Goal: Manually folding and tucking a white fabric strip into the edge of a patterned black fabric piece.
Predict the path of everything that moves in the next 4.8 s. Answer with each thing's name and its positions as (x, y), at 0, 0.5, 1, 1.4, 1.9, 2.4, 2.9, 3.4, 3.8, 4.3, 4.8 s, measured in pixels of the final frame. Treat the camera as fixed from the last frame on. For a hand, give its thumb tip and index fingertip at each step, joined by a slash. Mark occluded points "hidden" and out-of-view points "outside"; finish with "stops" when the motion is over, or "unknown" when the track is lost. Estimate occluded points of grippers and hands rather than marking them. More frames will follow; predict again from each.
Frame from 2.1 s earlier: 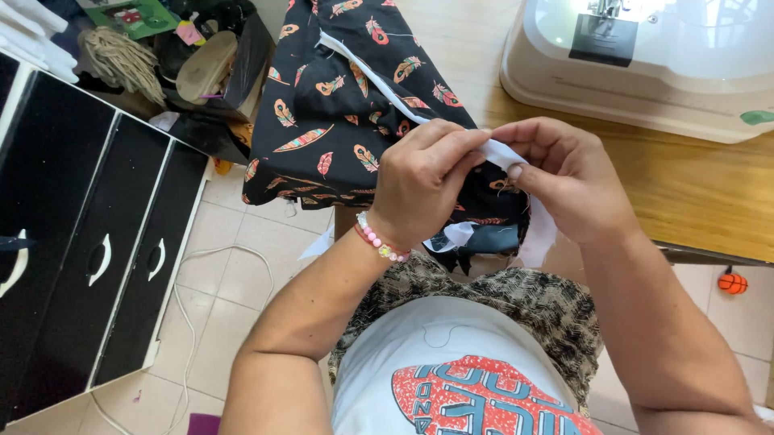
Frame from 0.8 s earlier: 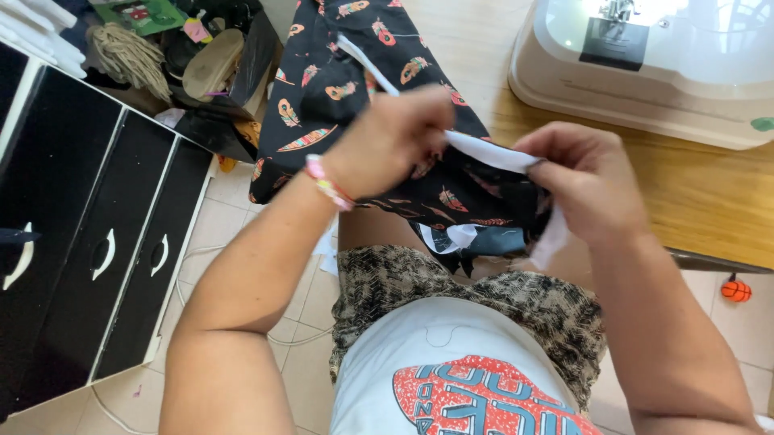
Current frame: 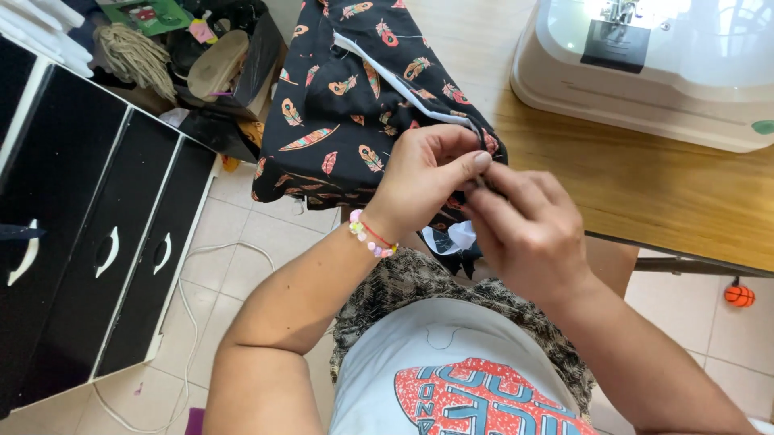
left hand: (489, 157)/(490, 158) (484, 156)/(492, 154) (482, 143)/(485, 145) (478, 153)/(486, 151) (475, 152)/(482, 158) (474, 152)/(481, 162) (478, 155)/(483, 165) (476, 157)/(480, 168) (479, 153)/(484, 163) (478, 151)/(478, 167) (475, 154)/(474, 166)
right hand: (469, 203)/(468, 185) (499, 169)/(507, 133) (481, 180)/(480, 164) (499, 149)/(496, 148) (510, 157)/(490, 163) (509, 154)/(493, 166) (492, 168)/(484, 153) (512, 133)/(506, 142) (492, 166)/(489, 155) (489, 160)/(492, 146) (505, 155)/(503, 140)

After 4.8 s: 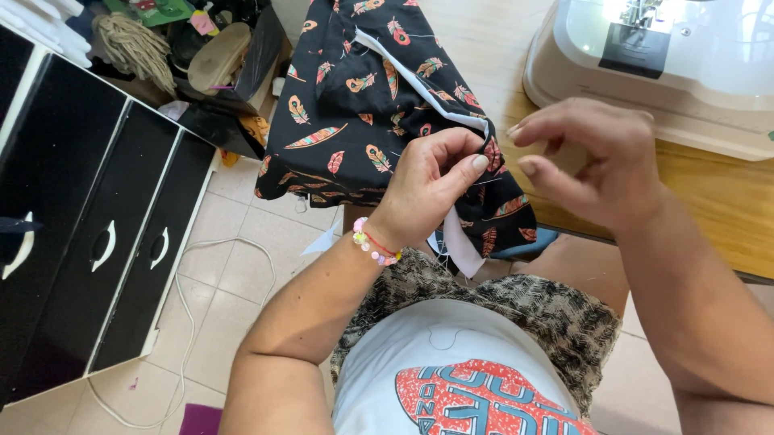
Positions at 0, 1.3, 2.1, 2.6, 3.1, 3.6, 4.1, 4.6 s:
black feather-print fabric with white edge strip: (382, 121) (382, 119) (372, 109) (374, 109) (370, 110) (377, 109) (429, 160) (421, 146)
left hand: (487, 157)/(486, 169) (490, 154)/(496, 162) (497, 129)/(503, 119) (484, 134)/(506, 131) (501, 112)/(490, 121) (522, 128)/(505, 120) (481, 100)/(479, 98) (424, 88)/(468, 80)
right hand: (519, 159)/(517, 144) (525, 99)/(536, 109) (544, 111)/(548, 130) (573, 102)/(566, 113) (579, 106)/(567, 118) (571, 112)/(564, 121) (551, 117)/(558, 131) (558, 116)/(564, 132)

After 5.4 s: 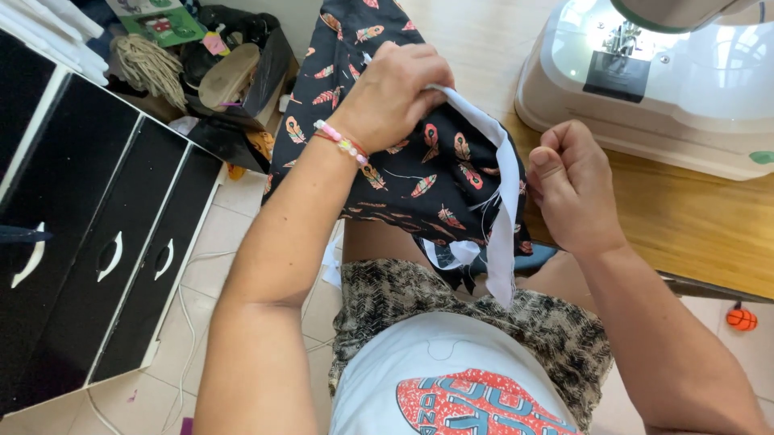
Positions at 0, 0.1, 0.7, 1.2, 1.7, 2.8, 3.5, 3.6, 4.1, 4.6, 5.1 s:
black feather-print fabric with white edge strip: (414, 155) (414, 159) (407, 150) (403, 144) (400, 143) (387, 120) (419, 168) (415, 169) (418, 159) (408, 150) (404, 143)
left hand: (444, 94)/(445, 90) (441, 98)/(448, 97) (430, 94)/(435, 89) (401, 67)/(406, 72) (380, 51)/(379, 46) (518, 163)/(518, 145) (428, 101)/(460, 107) (443, 110)/(454, 107) (461, 107)/(456, 107) (425, 86)/(430, 83) (400, 52)/(401, 57)
right hand: (532, 142)/(545, 159) (541, 139)/(552, 155) (554, 136)/(561, 152) (539, 142)/(555, 160) (540, 161)/(537, 136) (535, 169)/(543, 183) (527, 171)/(558, 203) (529, 169)/(557, 202) (536, 172)/(565, 209) stops

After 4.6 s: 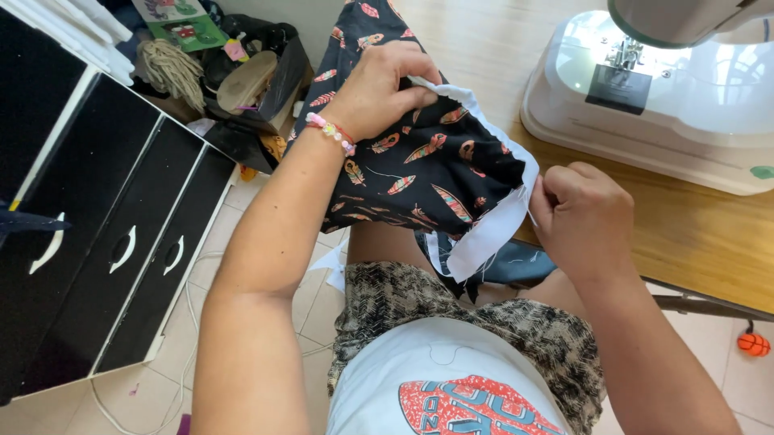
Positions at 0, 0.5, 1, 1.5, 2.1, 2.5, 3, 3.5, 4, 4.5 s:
black feather-print fabric with white edge strip: (414, 155) (411, 148) (411, 147) (410, 145) (439, 156) (452, 161) (459, 171) (445, 178) (444, 176) (444, 171)
left hand: (432, 94)/(437, 92) (410, 62)/(411, 67) (414, 59)/(410, 63) (383, 34)/(380, 31) (354, 13)/(359, 22) (387, 89)/(371, 63) (500, 138)/(492, 137) (475, 131)/(471, 135) (479, 131)/(478, 138) (477, 126)/(477, 136)
right hand: (542, 175)/(567, 216) (544, 179)/(569, 218) (542, 180)/(568, 218) (554, 171)/(552, 172) (600, 171)/(610, 178) (630, 184)/(622, 195) (626, 183)/(629, 203) (510, 141)/(508, 127) (497, 137)/(494, 141) (506, 140)/(504, 142)

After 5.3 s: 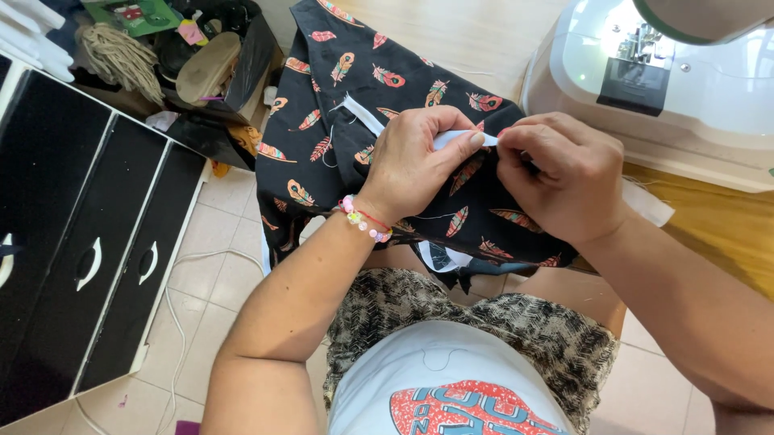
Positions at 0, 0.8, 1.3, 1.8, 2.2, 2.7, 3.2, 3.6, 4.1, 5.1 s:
black feather-print fabric with white edge strip: (441, 187) (444, 190) (438, 190) (448, 198) (448, 197) (453, 202) (434, 178) (421, 176) (382, 152) (377, 156)
left hand: (482, 135)/(473, 146) (474, 130)/(477, 136) (503, 130)/(485, 136) (500, 112)/(489, 123) (505, 140)/(495, 146) (475, 161)/(491, 146) (433, 136)/(428, 136) (405, 129)/(403, 139) (494, 169)/(475, 201) (485, 166)/(476, 143)
right hand: (502, 142)/(505, 144) (504, 151)/(500, 148) (512, 161)/(514, 160) (499, 169)/(493, 178) (511, 160)/(509, 165) (513, 177)/(523, 117) (521, 145)/(521, 155) (514, 150)/(515, 168) (509, 175)/(506, 154) (509, 164)/(505, 163)

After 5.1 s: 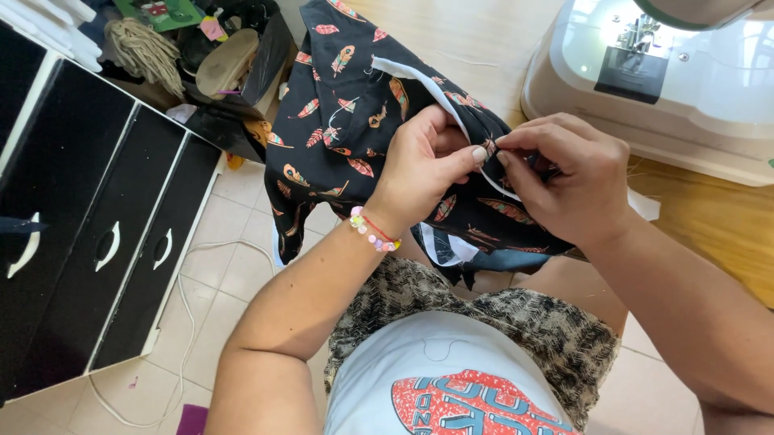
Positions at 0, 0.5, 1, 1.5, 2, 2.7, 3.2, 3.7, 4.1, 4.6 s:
left hand: (485, 151)/(478, 130) (492, 159)/(482, 136) (489, 159)/(482, 135) (489, 158)/(482, 134) (493, 162)/(491, 133) (487, 166)/(478, 142) (488, 166)/(482, 140) (491, 167)/(483, 146) stops
right hand: (506, 148)/(503, 147) (513, 146)/(504, 145) (506, 150)/(502, 149) (514, 142)/(519, 127) (507, 140)/(524, 147) (523, 122)/(541, 125) (492, 157)/(505, 154) (508, 149)/(522, 145) (529, 134)/(530, 117) (490, 158)/(513, 154)

